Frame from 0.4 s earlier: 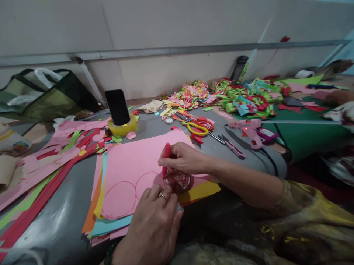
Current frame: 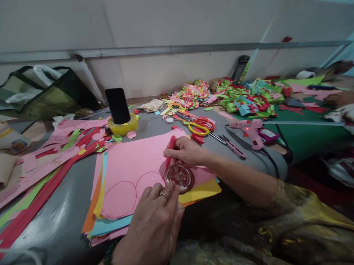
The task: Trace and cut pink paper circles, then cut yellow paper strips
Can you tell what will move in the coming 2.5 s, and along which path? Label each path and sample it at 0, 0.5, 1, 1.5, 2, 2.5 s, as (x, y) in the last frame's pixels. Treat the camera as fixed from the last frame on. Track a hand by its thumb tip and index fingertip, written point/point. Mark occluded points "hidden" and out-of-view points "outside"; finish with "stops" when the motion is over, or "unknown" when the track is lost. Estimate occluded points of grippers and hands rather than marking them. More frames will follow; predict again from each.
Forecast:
red marker pen: (170, 152) (207, 174) (199, 220) (172, 208) (211, 192) (249, 163)
left hand: (179, 207)/(183, 188) (182, 199)/(181, 203) (180, 172)/(168, 186) (186, 169)/(170, 185) (184, 170)/(169, 184) (180, 197)/(180, 208)
right hand: (163, 154)/(169, 162) (197, 172)/(192, 174) (187, 214)/(179, 211) (172, 200)/(164, 199) (200, 188)/(197, 192) (227, 165)/(232, 156)

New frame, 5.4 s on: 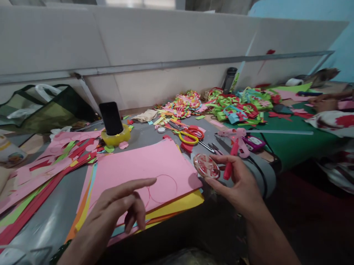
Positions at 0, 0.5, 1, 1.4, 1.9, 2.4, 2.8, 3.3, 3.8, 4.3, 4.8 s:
red marker pen: (231, 158) (228, 155) (187, 133) (185, 143) (183, 157) (191, 172) (191, 173) (191, 173) (191, 174) (204, 167) (183, 168)
white bottle cap: (161, 130) (161, 130) (161, 130) (158, 127) (177, 173) (179, 184) (179, 185) (180, 185) (181, 189) stops
left hand: (133, 192)/(151, 185) (151, 203)/(155, 191) (151, 200)/(151, 202) (148, 204)/(148, 202) (148, 206)/(149, 211) (147, 203)/(148, 210) (146, 204)/(159, 196) (156, 202)/(179, 182) (165, 199)/(180, 181) (167, 202)/(180, 187) (175, 220)/(179, 189)
right hand: (208, 176)/(215, 160) (208, 168)/(215, 158) (179, 141)/(180, 131) (157, 128)/(160, 125) (178, 177)/(176, 164) (182, 190)/(181, 180) (182, 190)/(181, 180) (185, 190)/(181, 181) (186, 193)/(180, 180) (193, 170)/(188, 169) (175, 160)/(180, 170)

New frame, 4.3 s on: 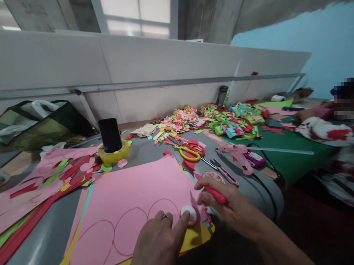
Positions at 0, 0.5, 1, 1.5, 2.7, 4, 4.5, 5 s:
red marker pen: (211, 191) (188, 193) (185, 192) (218, 220) (198, 248) (196, 199) (202, 198) (200, 178)
white bottle cap: (189, 215) (187, 216) (187, 215) (186, 216) (184, 223) hidden (187, 206) (190, 188)
left hand: (171, 233)/(185, 212) (182, 257)/(184, 216) (183, 255)/(186, 215) (197, 253)/(186, 213) (208, 198)/(183, 215) (195, 220)/(186, 219) unknown
right hand: (201, 195)/(194, 193) (180, 183)/(185, 194) (179, 184)/(186, 193) (207, 208)/(213, 224) (187, 235)/(189, 248) (196, 210)/(183, 196) (189, 210)/(188, 193) (191, 193)/(189, 179)

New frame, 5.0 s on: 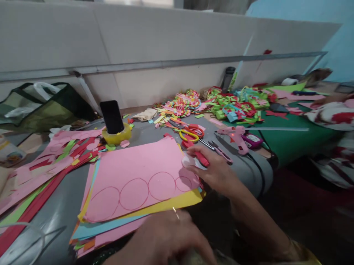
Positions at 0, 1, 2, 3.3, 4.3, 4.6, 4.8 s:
red marker pen: (197, 154) (186, 164) (186, 165) (186, 153) (187, 186) (200, 179) (224, 164)
white bottle cap: (188, 162) (178, 171) (178, 170) (179, 171) (176, 171) (179, 170) (180, 171)
right hand: (188, 166)/(187, 154) (181, 175)/(175, 164) (183, 172)/(175, 167) (181, 148)/(189, 158) (179, 185)/(177, 184) (193, 177)/(192, 179) (214, 160)/(210, 160)

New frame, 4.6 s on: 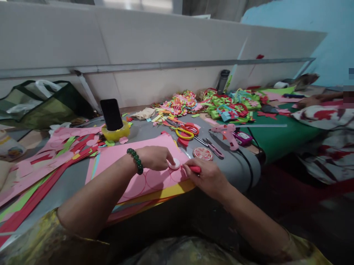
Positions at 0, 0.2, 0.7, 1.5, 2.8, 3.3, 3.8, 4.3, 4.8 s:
red marker pen: (192, 169) (213, 154) (190, 163) (178, 202) (196, 157) stops
round patterned metal lid: (202, 154) (202, 154) (202, 154) (202, 154) (205, 152) (212, 141) (215, 142) (204, 135) (210, 133)
left hand: (166, 166)/(175, 166) (175, 160)/(176, 161) (152, 133)/(173, 133) (180, 240)/(146, 171) unknown
right hand: (186, 167)/(185, 169) (205, 151)/(201, 152) (184, 163)/(182, 163) (172, 194)/(172, 200) (208, 161)/(203, 149) (223, 137)/(219, 146) (228, 134)/(227, 147) (231, 138)/(232, 141) (233, 139)/(234, 144)

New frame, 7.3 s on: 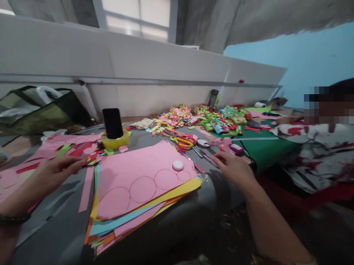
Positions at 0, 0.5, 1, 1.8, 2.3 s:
pink paper sheet with traced circles: (144, 175) (148, 170) (143, 168) (87, 125) (102, 183)
pink-handled thread snips: (211, 158) (212, 154) (176, 164) (170, 168) (178, 198)
left hand: (90, 164)/(84, 158) (113, 174)/(107, 163) (110, 161)/(107, 163) (62, 155)/(56, 157) (136, 230)/(140, 230)
right hand: (215, 156)/(216, 158) (216, 160)/(217, 161) (173, 168)/(174, 160) (159, 173)/(152, 168) (156, 211)/(159, 185)

